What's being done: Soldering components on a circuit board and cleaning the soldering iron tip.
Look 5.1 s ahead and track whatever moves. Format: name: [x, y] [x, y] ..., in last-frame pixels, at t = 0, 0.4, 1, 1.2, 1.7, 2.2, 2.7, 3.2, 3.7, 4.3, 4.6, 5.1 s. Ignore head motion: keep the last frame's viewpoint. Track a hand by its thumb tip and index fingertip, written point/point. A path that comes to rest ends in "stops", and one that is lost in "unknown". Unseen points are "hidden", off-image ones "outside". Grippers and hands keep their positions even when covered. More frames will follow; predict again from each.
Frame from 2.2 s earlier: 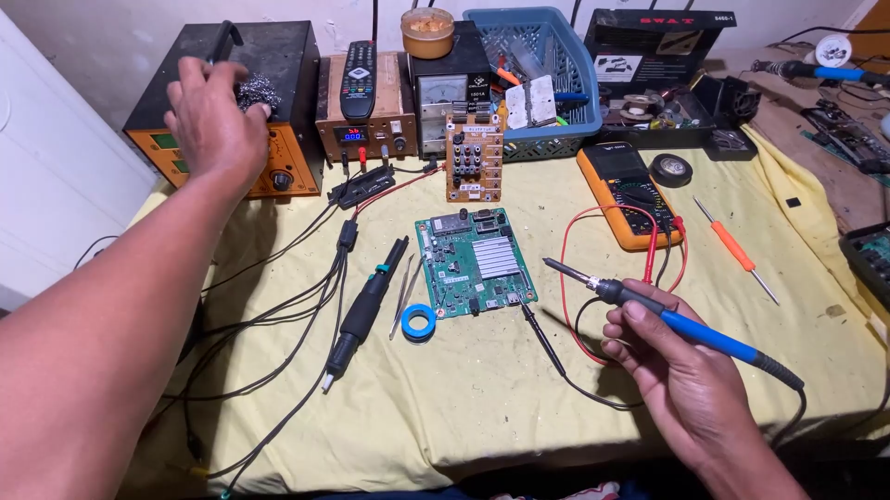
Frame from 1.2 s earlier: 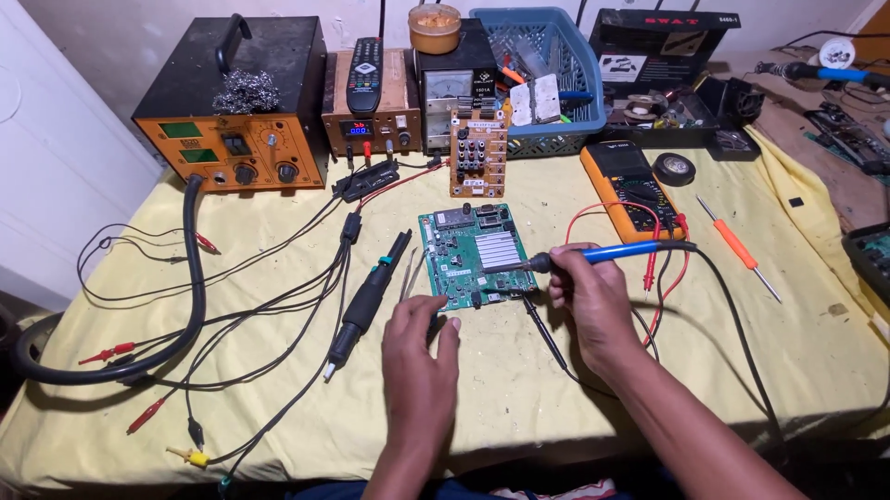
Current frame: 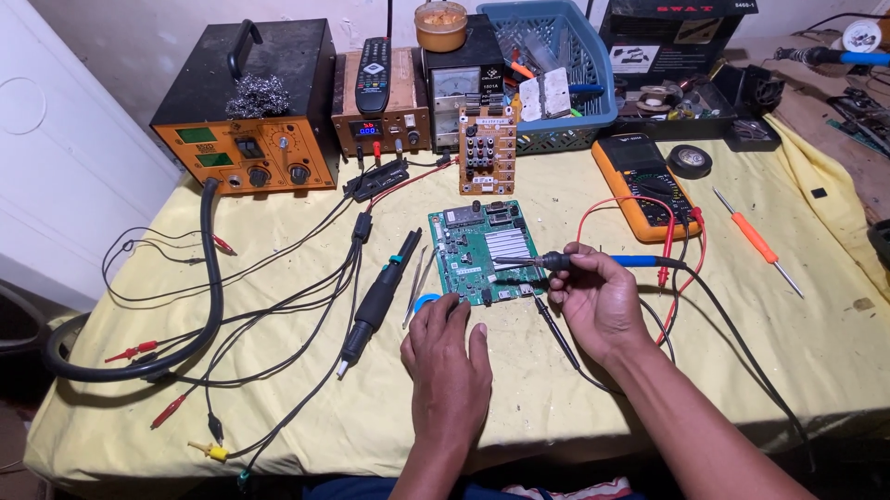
blue-handled soldering iron: [595, 261] [590, 260] [575, 251] [574, 246] [572, 249] [572, 247] [569, 247] [569, 246] [568, 246] stops
right hand: [576, 262]/[571, 253] [568, 265]/[567, 251] [551, 267]/[544, 255] [550, 265]/[543, 254] [544, 267]/[536, 257] [543, 266]/[535, 257] [541, 263]/[534, 256] [541, 260]/[533, 255] [539, 256]/[535, 254] [535, 254]/[534, 256] stops

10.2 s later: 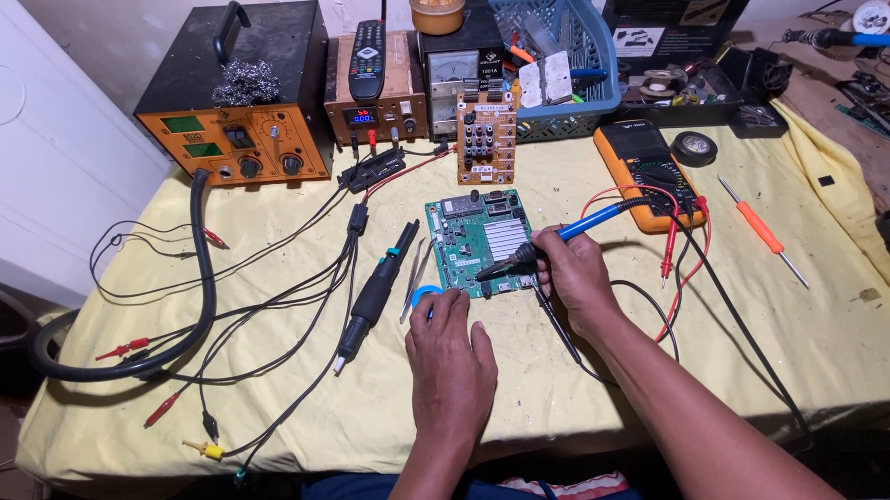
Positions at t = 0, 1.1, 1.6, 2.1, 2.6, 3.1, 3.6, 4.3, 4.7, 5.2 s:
right hand: [535, 233]/[537, 243] [543, 251]/[537, 242] [542, 252]/[536, 243] [542, 251]/[534, 242] [542, 251]/[535, 243] [543, 250]/[536, 244] [543, 249]/[535, 244] [542, 248]/[535, 244] [541, 248]/[535, 245] [539, 239]/[540, 243]

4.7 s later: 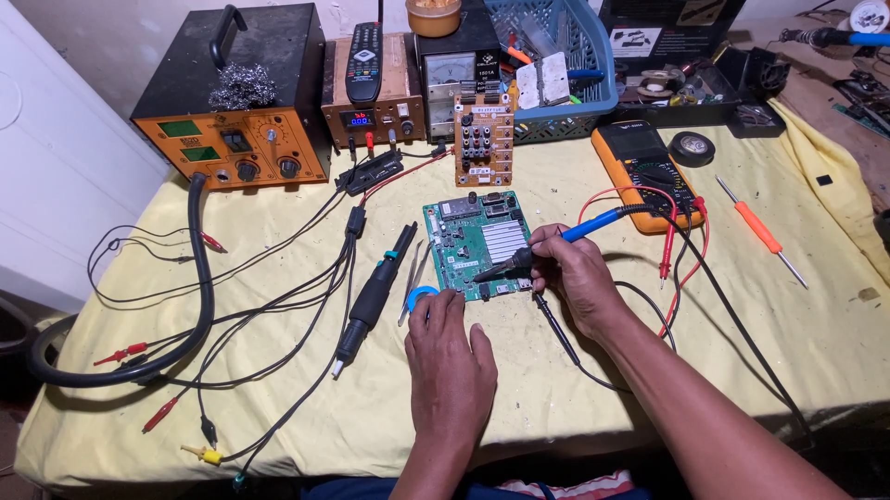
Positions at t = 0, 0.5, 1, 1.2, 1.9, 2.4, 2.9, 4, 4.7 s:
right hand: [538, 249]/[532, 247] [536, 240]/[537, 245] [532, 240]/[536, 246] [533, 241]/[535, 245] [526, 234]/[526, 242] stops

